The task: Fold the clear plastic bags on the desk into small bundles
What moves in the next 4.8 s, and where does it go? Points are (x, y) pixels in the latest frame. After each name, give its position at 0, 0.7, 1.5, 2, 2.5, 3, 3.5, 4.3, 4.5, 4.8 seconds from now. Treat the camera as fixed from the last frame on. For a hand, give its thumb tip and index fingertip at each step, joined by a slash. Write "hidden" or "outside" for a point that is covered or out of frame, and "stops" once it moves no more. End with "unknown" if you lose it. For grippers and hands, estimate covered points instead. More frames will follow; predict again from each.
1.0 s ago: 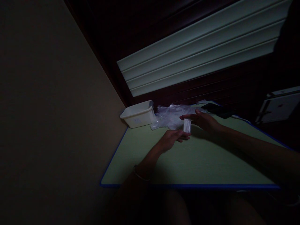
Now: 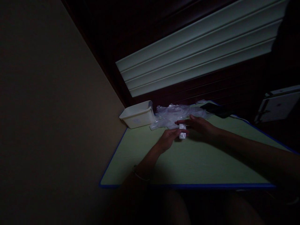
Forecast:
left hand: (180, 129)/(188, 131) (183, 132)/(191, 135) (183, 132)/(191, 135) (183, 132)/(191, 135) (174, 127)/(185, 128) (178, 128)/(188, 129) stops
right hand: (189, 115)/(177, 123) (192, 111)/(181, 121) (193, 110)/(181, 120) (193, 111)/(181, 119) (188, 116)/(177, 125) (188, 115)/(177, 125) (190, 112)/(177, 123) (192, 110)/(181, 120) (193, 108)/(182, 119) (189, 114)/(178, 123)

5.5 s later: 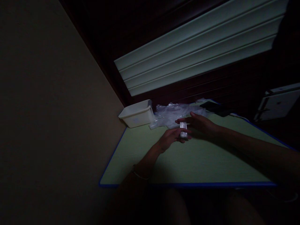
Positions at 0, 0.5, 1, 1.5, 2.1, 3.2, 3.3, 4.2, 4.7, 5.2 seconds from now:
folded clear plastic bag: (183, 129) (185, 125) (185, 125) (183, 126) (181, 120) (185, 126) (185, 126) (179, 119) (183, 125) (184, 125)
left hand: (180, 130)/(190, 132) (182, 130)/(192, 134) (183, 131)/(192, 134) (183, 131)/(191, 132) (183, 131)/(190, 131) (189, 137)/(195, 134) (189, 138)/(195, 134) (184, 133)/(189, 130) (188, 136)/(193, 131) (189, 138)/(193, 131)
right hand: (189, 113)/(176, 122) (192, 108)/(181, 118) (191, 108)/(181, 118) (189, 112)/(179, 121) (186, 119)/(177, 128) (194, 107)/(181, 114) (196, 105)/(182, 112) (187, 116)/(177, 127) (191, 111)/(176, 122) (192, 109)/(177, 120)

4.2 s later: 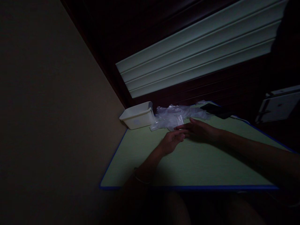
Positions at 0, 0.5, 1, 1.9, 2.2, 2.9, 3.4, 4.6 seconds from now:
folded clear plastic bag: (180, 121) (184, 127) (185, 127) (187, 128) (187, 129) (188, 131) (188, 130) (184, 131)
left hand: (185, 135)/(189, 132) (188, 138)/(193, 133) (190, 140)/(194, 133) (193, 144)/(196, 136) (193, 146)/(197, 137) (194, 148)/(197, 138) (195, 148)/(198, 139) (184, 131)/(184, 133)
right hand: (188, 118)/(177, 129) (191, 113)/(177, 124) (193, 111)/(178, 122) (184, 127)/(183, 129) (185, 122)/(185, 125) (184, 123)/(184, 126) (185, 121)/(185, 125) (185, 120)/(182, 122)

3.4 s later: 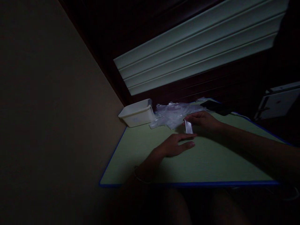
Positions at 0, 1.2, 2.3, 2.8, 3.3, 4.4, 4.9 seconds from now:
folded clear plastic bag: (188, 127) (184, 128) (183, 130) stops
left hand: (195, 145)/(198, 136) (184, 128)/(184, 131) (179, 123)/(180, 126) (180, 125)/(180, 126) (183, 126)/(180, 127) (181, 125)/(177, 125) (180, 126)/(177, 125)
right hand: (185, 118)/(185, 122) (186, 117)/(182, 119) (182, 123)/(184, 126) (181, 126)/(183, 129) (182, 126)/(184, 129) (181, 127)/(183, 124) (183, 127)/(184, 125)

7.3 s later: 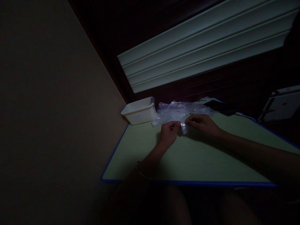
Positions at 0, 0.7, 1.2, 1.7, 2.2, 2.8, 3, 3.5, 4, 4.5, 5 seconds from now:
folded clear plastic bag: (183, 128) (184, 127) (183, 126) (183, 127) (184, 127) (184, 125) (183, 123) (183, 122) (185, 124) (185, 124) (182, 121)
left hand: (180, 122)/(182, 124) (185, 128)/(182, 121) (184, 126)/(179, 121) (185, 125)/(182, 127) (185, 126)/(182, 127) (182, 125)/(180, 123) (182, 123)/(176, 123) (185, 125)/(179, 123) (184, 125)/(181, 125) (188, 128)/(184, 128) (179, 122)/(180, 124)

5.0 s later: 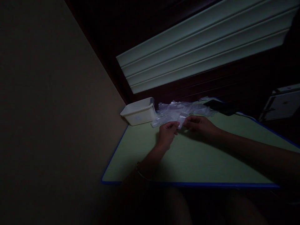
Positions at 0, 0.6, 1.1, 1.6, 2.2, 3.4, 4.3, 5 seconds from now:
folded clear plastic bag: (182, 121) (182, 124) (182, 126) stops
left hand: (179, 122)/(180, 124) (183, 124)/(183, 125) (184, 126)/(182, 127) (182, 125)/(181, 126) (183, 126)/(180, 123) (186, 127)/(184, 126) (186, 125)/(184, 124) (189, 128)/(186, 128)

